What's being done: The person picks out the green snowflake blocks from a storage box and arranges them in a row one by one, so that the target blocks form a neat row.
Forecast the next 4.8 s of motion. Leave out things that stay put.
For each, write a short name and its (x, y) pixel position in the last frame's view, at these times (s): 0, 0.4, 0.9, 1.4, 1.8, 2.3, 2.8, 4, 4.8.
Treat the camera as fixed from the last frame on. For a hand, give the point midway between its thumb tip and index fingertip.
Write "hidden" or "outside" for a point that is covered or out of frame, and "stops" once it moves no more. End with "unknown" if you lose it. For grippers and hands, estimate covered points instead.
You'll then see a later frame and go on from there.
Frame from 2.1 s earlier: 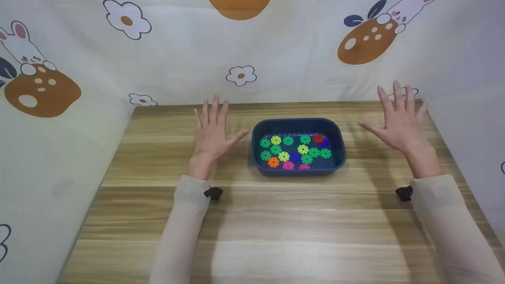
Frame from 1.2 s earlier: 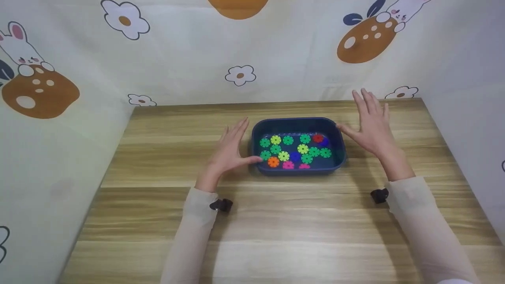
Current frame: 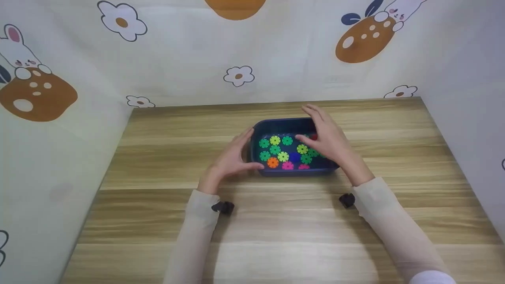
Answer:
right hand: (296, 124) (282, 131) (274, 139) (271, 144) (273, 148) (271, 153) (272, 154) (271, 147) (271, 143)

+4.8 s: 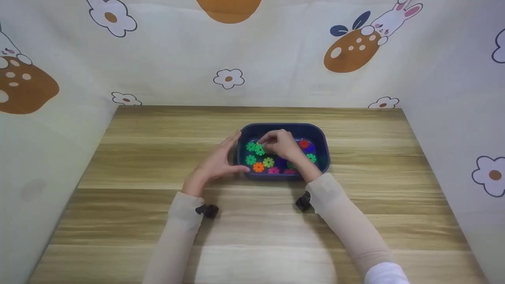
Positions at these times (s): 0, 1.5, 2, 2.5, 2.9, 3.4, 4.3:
green snowflake block: (260, 149) (290, 128) (309, 121) (323, 120) (329, 121) (335, 123) (337, 130)
right hand: (259, 147) (290, 125) (309, 119) (323, 118) (330, 119) (336, 122) (339, 128)

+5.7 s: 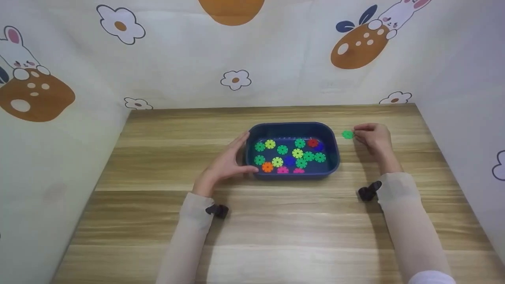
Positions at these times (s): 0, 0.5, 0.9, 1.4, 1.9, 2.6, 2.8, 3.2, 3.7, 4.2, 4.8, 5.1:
right hand: (352, 132) (354, 130) (354, 127) (347, 122) (335, 118) (311, 120) (306, 122) (298, 128) (291, 134) (285, 138) (281, 147) (280, 150)

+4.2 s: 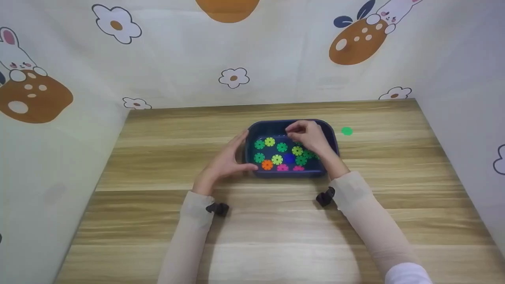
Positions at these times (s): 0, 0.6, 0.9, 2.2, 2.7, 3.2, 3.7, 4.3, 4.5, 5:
green snowflake block: (282, 147) (282, 147) (281, 147) (280, 143) (284, 138) (294, 128) (309, 122) (328, 119) (333, 120) (341, 123)
right hand: (284, 135) (280, 144) (279, 147) (280, 142) (284, 135) (295, 126) (310, 120) (330, 117) (335, 119) (343, 123)

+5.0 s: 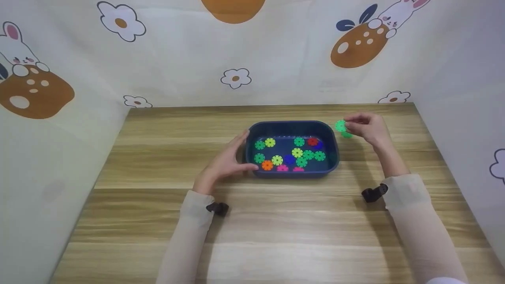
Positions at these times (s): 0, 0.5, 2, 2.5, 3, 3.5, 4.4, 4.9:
green snowflake block: (341, 125) (345, 131) (349, 142) stops
right hand: (343, 125) (345, 130) (349, 142) (351, 142) (351, 142) (351, 139) (343, 128) (330, 122)

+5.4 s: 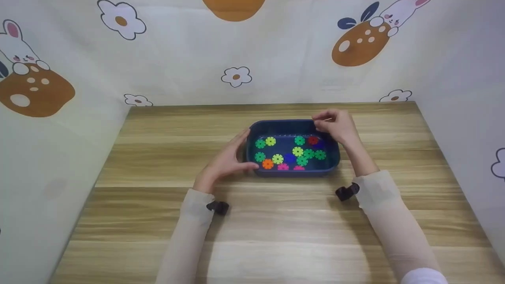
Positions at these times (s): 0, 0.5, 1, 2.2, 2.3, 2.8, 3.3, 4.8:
green snowflake block: (260, 157) (260, 157) (260, 157) (260, 157) (257, 160) hidden hidden (287, 153)
right hand: (312, 123) (294, 130) (280, 136) (257, 154) (256, 156) (253, 166) (260, 171) (281, 150)

